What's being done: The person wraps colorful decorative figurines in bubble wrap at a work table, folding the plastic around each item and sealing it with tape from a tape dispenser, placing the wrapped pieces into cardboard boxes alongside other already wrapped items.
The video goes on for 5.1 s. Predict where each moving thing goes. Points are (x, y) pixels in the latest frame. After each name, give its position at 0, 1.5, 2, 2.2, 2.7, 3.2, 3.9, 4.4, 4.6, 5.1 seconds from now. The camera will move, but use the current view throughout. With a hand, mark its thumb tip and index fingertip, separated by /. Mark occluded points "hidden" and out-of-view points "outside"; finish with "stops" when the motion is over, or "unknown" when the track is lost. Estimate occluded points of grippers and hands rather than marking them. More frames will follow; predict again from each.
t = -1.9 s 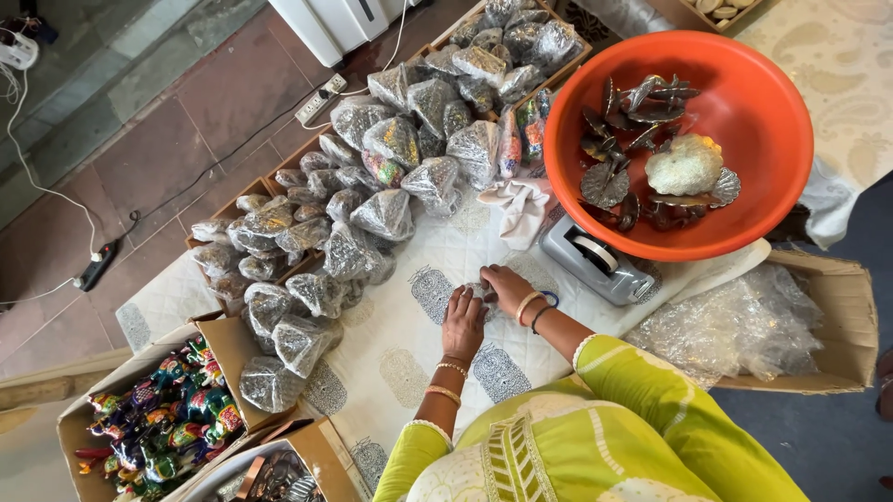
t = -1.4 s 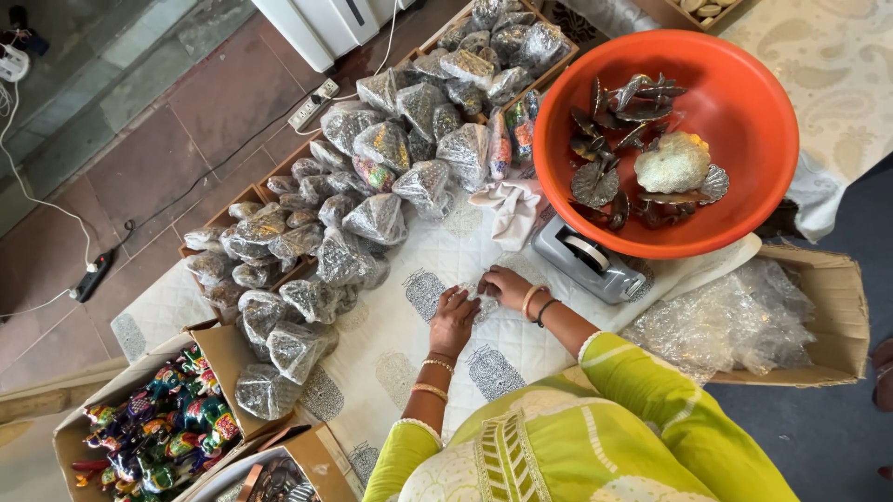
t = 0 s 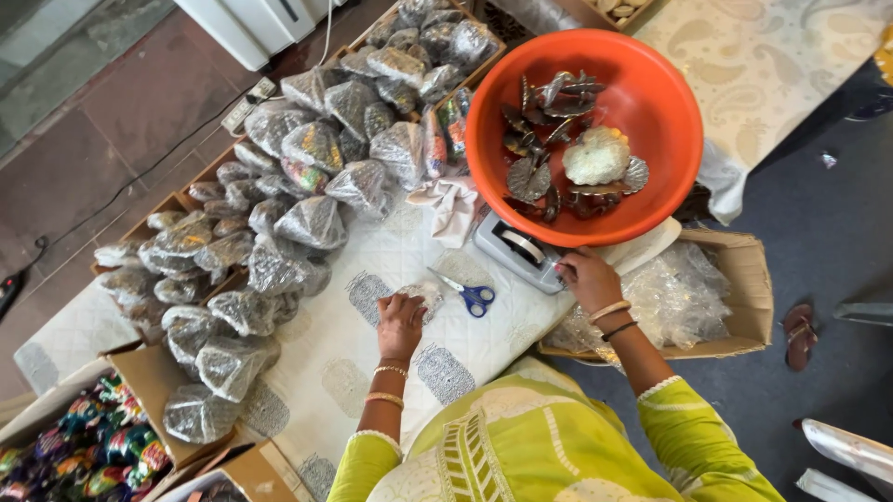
right hand: (558, 269)/(560, 269) (519, 334)/(522, 330) (436, 302)/(437, 304) (437, 301)/(441, 303) (439, 302)/(446, 300) (439, 313)/(437, 302) (440, 313)/(438, 297) (436, 319)/(431, 294) (436, 320)/(431, 296) (451, 307)/(446, 289)

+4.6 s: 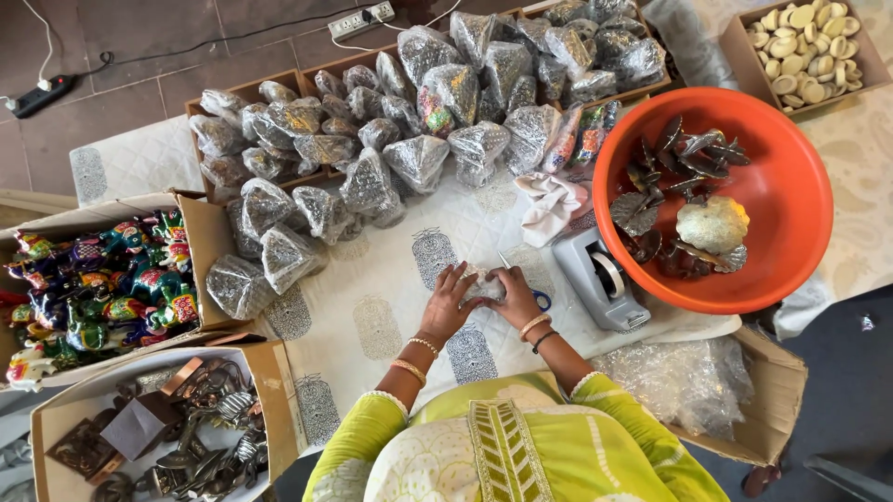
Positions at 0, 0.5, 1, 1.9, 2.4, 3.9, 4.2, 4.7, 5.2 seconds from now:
right hand: (481, 301)/(488, 276) (504, 296)/(506, 277) (646, 305)/(645, 302) (638, 313)/(641, 312) (635, 328)/(640, 327) (477, 282)/(486, 266) (479, 283)/(487, 266) (482, 284)/(491, 276) (484, 284)/(490, 278)

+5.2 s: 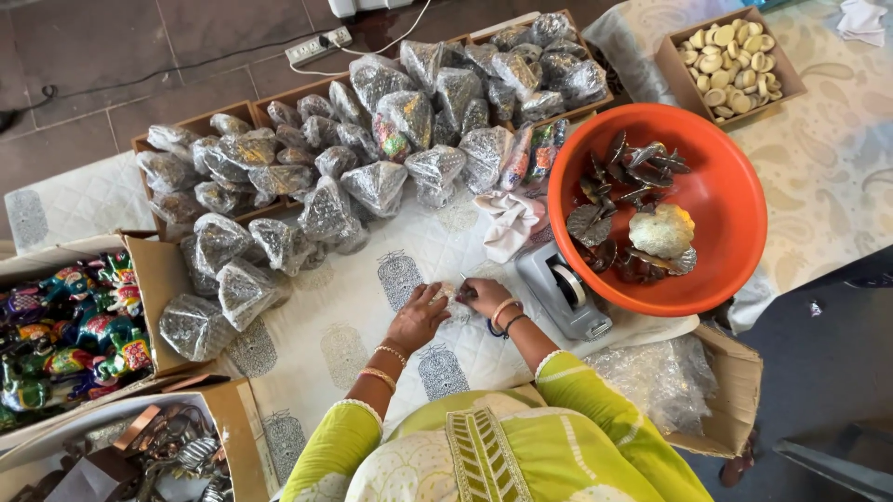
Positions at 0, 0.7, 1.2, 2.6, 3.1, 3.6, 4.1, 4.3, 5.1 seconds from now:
bubble-wrapped metal figurine: (455, 297) (451, 298) (455, 303) (468, 314) (473, 310) (470, 304) (468, 308) (470, 309) (461, 309)
left hand: (448, 314)/(446, 300) (449, 309)/(451, 293) (448, 298)/(448, 278) (466, 291)/(462, 299) (470, 292)/(467, 294) (469, 307)/(462, 283) (467, 310)/(460, 286) (468, 311)/(461, 286) (459, 314)/(449, 289)
right hand: (457, 299)/(463, 293) (454, 328)/(454, 299) (461, 314)/(464, 295) (472, 334)/(474, 312) (477, 331)/(480, 310) (475, 333)/(481, 301) (474, 336)/(481, 304) (475, 338)/(482, 307) (475, 335)/(477, 310)

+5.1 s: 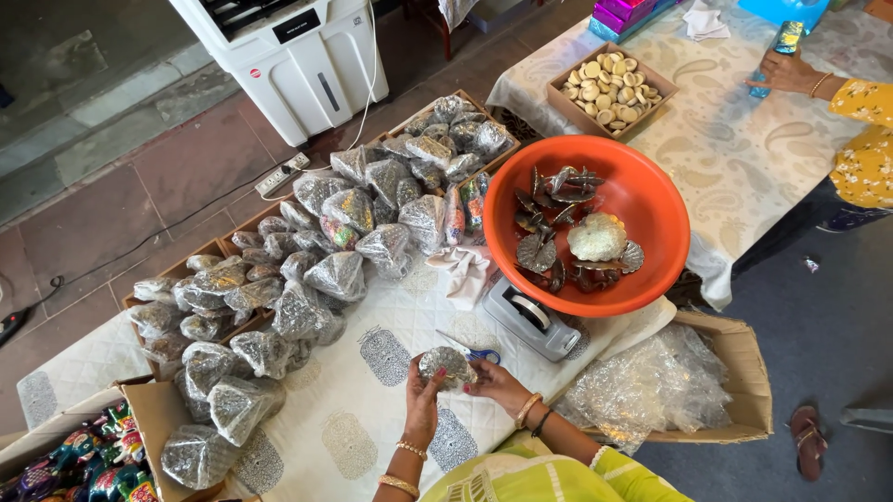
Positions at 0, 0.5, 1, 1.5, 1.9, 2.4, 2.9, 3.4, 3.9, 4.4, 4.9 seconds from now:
bubble-wrapped metal figurine: (446, 368) (448, 370) (447, 373) (447, 372) (449, 366) (455, 359) (451, 368) (445, 375) (430, 381) (417, 367) (406, 335)
left hand: (443, 372)/(431, 353) (445, 375)/(434, 353) (444, 376)/(433, 354) (444, 374)/(433, 353) (436, 369)/(420, 340) (439, 332)/(420, 294) (456, 378)/(443, 348) (451, 385)/(435, 360) (435, 387)/(417, 367) (421, 373)/(401, 357) (412, 341)/(391, 326)
right hand: (466, 390)/(464, 366) (467, 390)/(462, 374) (465, 393)/(461, 382) (465, 390)/(460, 379) (468, 382)/(461, 367) (471, 380)/(465, 367) (469, 387)/(462, 370) (477, 384)/(469, 366) (485, 371)/(479, 354) (492, 367)/(486, 352) (496, 369)/(491, 353)

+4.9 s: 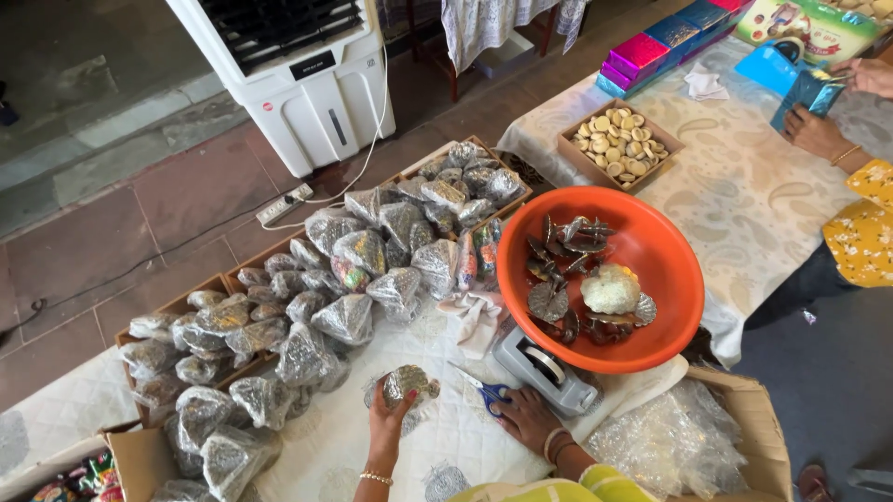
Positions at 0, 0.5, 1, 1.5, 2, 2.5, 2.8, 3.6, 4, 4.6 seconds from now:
bubble-wrapped metal figurine: (407, 385) (439, 336) (433, 339) (421, 347) (423, 345) (428, 347) (436, 326) (449, 241) (441, 243) (322, 275)
left hand: (414, 393)/(392, 374) (446, 347)/(430, 327) (441, 350)/(421, 332) (429, 357)/(412, 338) (432, 355)/(413, 338) (433, 355)/(419, 338) (442, 334)/(425, 318) (457, 254)/(433, 236) (451, 256)/(431, 240) (344, 290)/(317, 273)

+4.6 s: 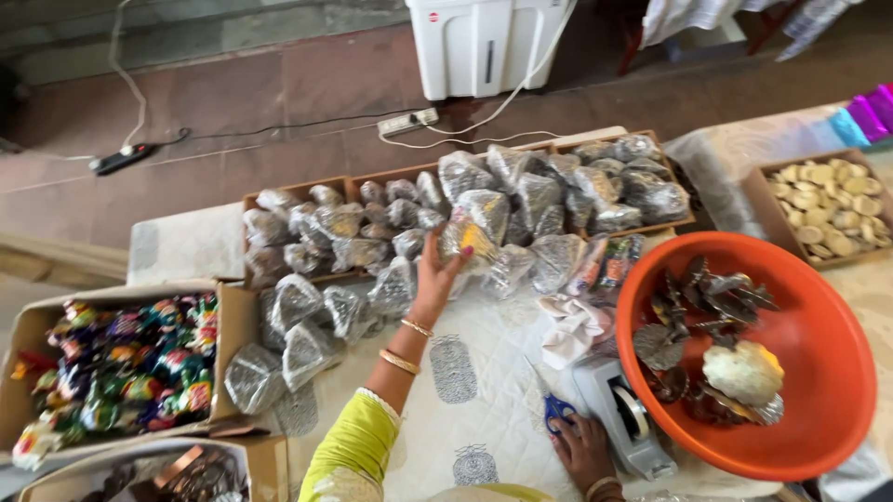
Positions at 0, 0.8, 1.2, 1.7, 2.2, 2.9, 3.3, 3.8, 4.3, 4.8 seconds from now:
bubble-wrapped metal figurine: (467, 240) (311, 261) (314, 259) (306, 261) stops
cardboard box of colorful figurines: (126, 365) (126, 365) (126, 365) (126, 365) (126, 365) (126, 365) (125, 353) (114, 371) (203, 330) (268, 413)
left hand: (467, 252)/(446, 221) (324, 261)/(311, 234) (325, 259)/(322, 231) (311, 258)/(293, 224) (446, 446)/(444, 415) (281, 271)/(280, 257) (294, 261)/(293, 262) (285, 278)/(284, 284) (256, 274)/(225, 268) (427, 427)/(428, 405)
right hand: (554, 440)/(554, 417) (555, 440)/(554, 415) (553, 439)/(553, 415) (553, 440)/(555, 419) (551, 428)/(553, 407) (556, 417)/(559, 391) (557, 419)/(559, 394) (556, 424)/(557, 406) (552, 426)/(557, 398) (551, 439)/(554, 414)

